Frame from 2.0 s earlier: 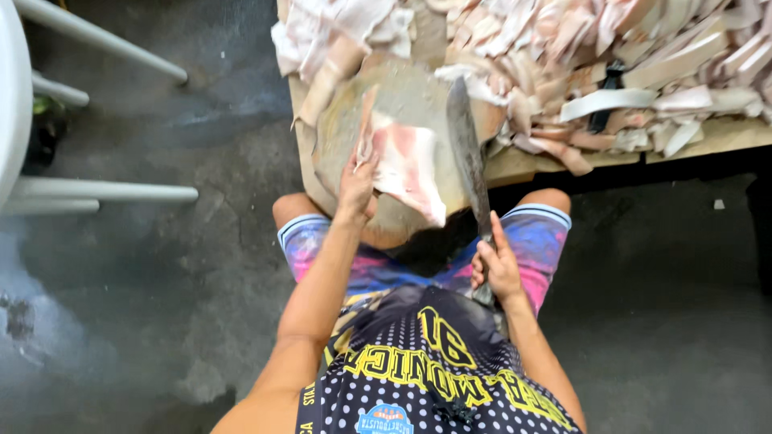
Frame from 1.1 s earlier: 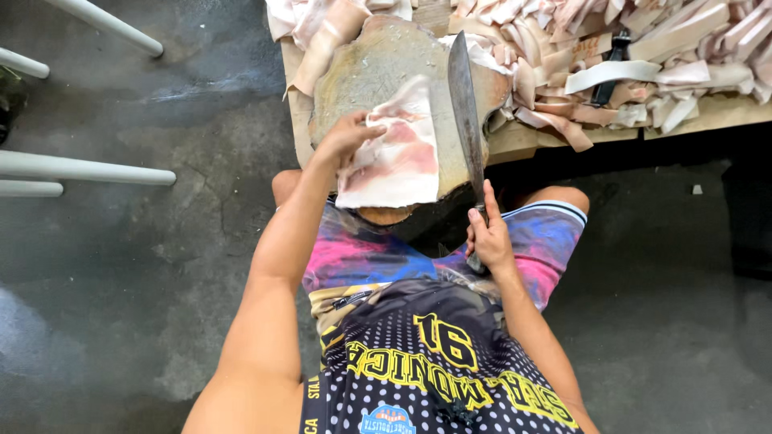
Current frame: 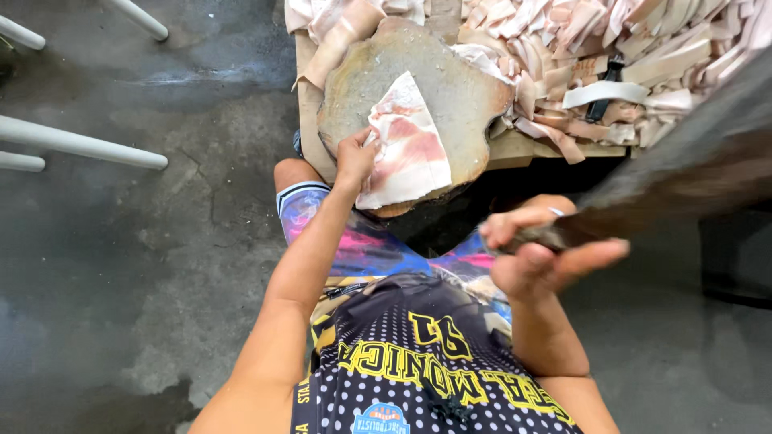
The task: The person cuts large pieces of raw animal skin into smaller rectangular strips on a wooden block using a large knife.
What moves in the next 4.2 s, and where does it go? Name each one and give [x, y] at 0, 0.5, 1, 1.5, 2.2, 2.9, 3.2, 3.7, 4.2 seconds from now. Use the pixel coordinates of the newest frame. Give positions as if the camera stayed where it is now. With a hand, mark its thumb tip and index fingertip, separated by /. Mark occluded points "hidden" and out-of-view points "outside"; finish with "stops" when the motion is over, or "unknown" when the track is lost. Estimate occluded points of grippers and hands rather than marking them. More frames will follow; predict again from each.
large machete knife: [675, 175] [432, 134] [418, 130] [423, 129] [429, 142] [420, 126] [615, 137] [468, 98] [432, 153]
triangular pork skin piece with pink meat: [405, 147] [400, 150] [400, 160] [397, 159] [391, 158] [386, 146] [388, 147] [385, 135] [387, 149]
bunch of pink and white skin strips: hidden hidden hidden hidden [457, 108] [445, 90] stops
left hand: [381, 143]/[382, 128] [377, 141]/[379, 132] [399, 123]/[403, 120] [386, 139]/[399, 130] [359, 119]/[363, 107] [351, 147]/[343, 138] [352, 142]/[344, 130] [358, 141]/[345, 123] [367, 134]/[357, 113]
right hand: [512, 245]/[543, 220] [447, 217]/[454, 186] [436, 214]/[441, 181] [438, 205]/[446, 173] [443, 221]/[451, 191] [435, 215]/[442, 181] [485, 248]/[510, 223] [471, 198]/[485, 165] [448, 233]/[453, 203]

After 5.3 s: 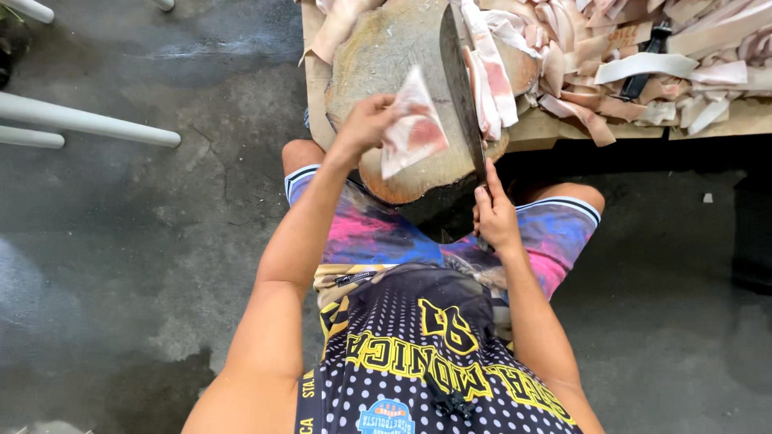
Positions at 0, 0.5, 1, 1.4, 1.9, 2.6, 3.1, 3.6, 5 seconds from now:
large machete knife: [464, 108] [442, 88] [616, 94] [438, 83] [450, 106] [439, 101] [413, 90] [397, 103] [466, 99]
triangular pork skin piece with pink meat: [411, 127] [424, 117] [414, 112] [417, 103] [405, 112] [396, 129] [385, 127] [377, 119] [413, 141]
bunch of pink and white skin strips: [490, 78] [478, 67] [478, 67] [478, 67] [486, 81] stops
left hand: [401, 122]/[402, 107] [400, 129]/[397, 130] [393, 127]/[394, 135] [418, 136]/[405, 131] [393, 125]/[396, 119] [391, 131]/[378, 109] [369, 125]/[361, 113] [380, 136]/[363, 117] [400, 127]/[390, 120]
right hand: [478, 192]/[490, 161] [457, 195]/[466, 162] [503, 224]/[542, 199] [466, 192]/[476, 160] [456, 197]/[476, 162] [455, 204]/[470, 169] [442, 210]/[452, 171] [428, 205]/[432, 172] [466, 186]/[478, 159]

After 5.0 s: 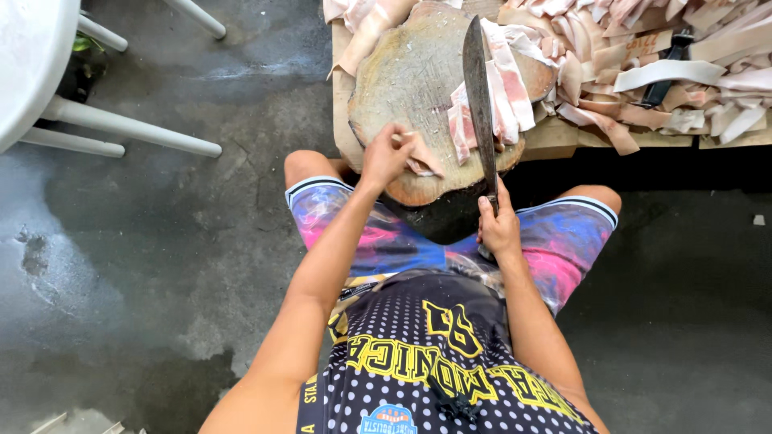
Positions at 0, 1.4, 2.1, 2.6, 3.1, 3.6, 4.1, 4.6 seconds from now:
large machete knife: [481, 115] [471, 130] [509, 116] [436, 115] [466, 84] [422, 123] [485, 118] [651, 129]
triangular pork skin piece with pink meat: [419, 154] [424, 172] [492, 144] [446, 145] [426, 144] [439, 150] [454, 145] [491, 72]
bunch of pink and white skin strips: [497, 99] [497, 99] [497, 99] [497, 99] [497, 99] [497, 99] [497, 99] [532, 70]
left hand: [416, 141]/[407, 134] [390, 144]/[393, 143] [446, 124]/[444, 125] [418, 129]/[418, 121] [380, 141]/[380, 135] [424, 139]/[417, 136] [419, 139]/[416, 141] [550, 84]/[553, 84]
right hand: [480, 200]/[494, 174] [467, 201]/[484, 178] [512, 183]/[527, 161] [456, 209]/[466, 177] [462, 215]/[483, 189] [449, 216]/[457, 183] [496, 227]/[510, 194] [588, 233]/[624, 210]

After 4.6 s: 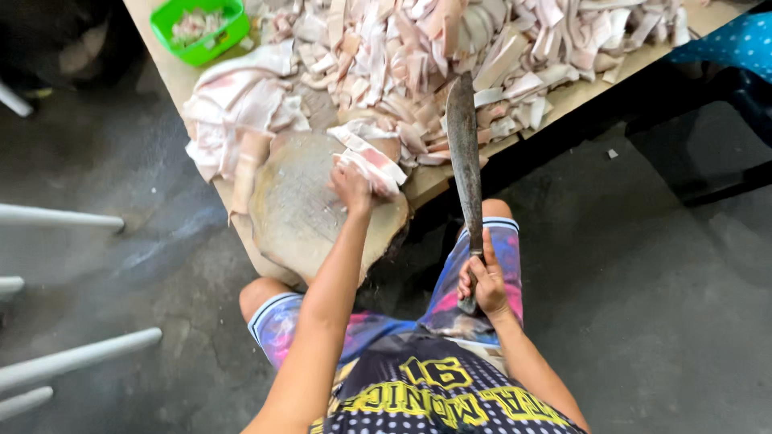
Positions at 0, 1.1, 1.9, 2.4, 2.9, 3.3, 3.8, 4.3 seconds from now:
large machete knife: [467, 169] [384, 210] [343, 233] [331, 230] [323, 227] [325, 219] [327, 224] [333, 222]
long white pork skin piece: [259, 60] [259, 60] [259, 60] [235, 61] [226, 44] [133, 76] [168, 293] [281, 267]
left hand: [394, 163]/[397, 161] [281, 194]/[276, 188] [202, 91]/[200, 82] [206, 91]/[221, 81] [205, 73]/[190, 80] [122, 84]/[122, 92] [145, 220]/[142, 219] [298, 264]/[288, 242]
right hand: [476, 263]/[489, 232] [418, 261]/[415, 238] [376, 280]/[372, 270] [368, 278]/[361, 272] [363, 278]/[354, 272] [359, 265]/[352, 261] [360, 267]/[356, 264] [366, 266]/[360, 262]

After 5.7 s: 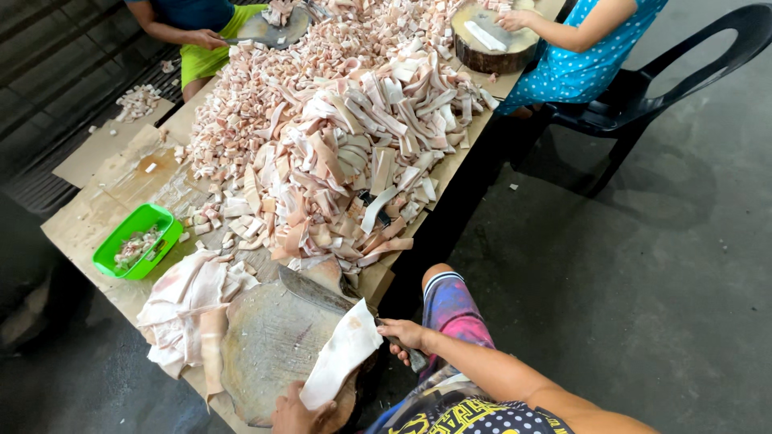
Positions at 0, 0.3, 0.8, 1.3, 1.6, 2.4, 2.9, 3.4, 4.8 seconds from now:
large machete knife: [326, 298] [321, 292] [329, 284] [285, 287] [278, 295] [284, 272] [289, 296] [283, 319] [258, 332]
long white pork skin piece: [341, 353] [336, 356] [315, 334] [308, 342] [303, 345] [305, 336] [304, 344] [302, 331] [303, 330]
left hand: [333, 405]/[301, 384] [318, 387]/[306, 390] [297, 354]/[298, 350] [295, 386]/[289, 392] [298, 388]/[288, 389] [295, 377]/[287, 362] [295, 373]/[287, 359] [297, 364]/[289, 351] [308, 344]/[310, 342]
right hand: [378, 329]/[370, 324] [374, 325]/[367, 321] [377, 317]/[371, 303] [364, 334]/[348, 309] [355, 338]/[337, 312] [355, 322]/[338, 296] [358, 332]/[340, 311] [361, 351]/[340, 333] [345, 372]/[323, 347]

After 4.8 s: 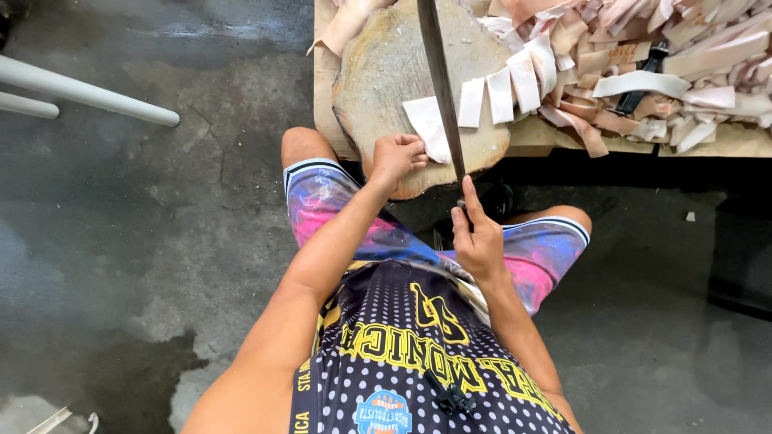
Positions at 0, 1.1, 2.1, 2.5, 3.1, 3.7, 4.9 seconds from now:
large machete knife: [444, 94] [588, 49] [473, 125] [489, 120] [493, 77] [480, 97] [474, 92]
short white and pink pork skin piece: hidden hidden outside [436, 32] [424, 123] [404, 124] [422, 122]
left hand: [420, 143]/[420, 142] [533, 12]/outside outside [431, 0]/[441, 2] [393, 116]/[387, 100] [383, 119]/[384, 110] [402, 118]/[402, 115]
right hand: [458, 210]/[474, 175] [534, 192]/[564, 157] [480, 209]/[495, 182] [485, 205]/[503, 181] [492, 219]/[515, 183] [491, 201]/[505, 167] [475, 221]/[494, 202]

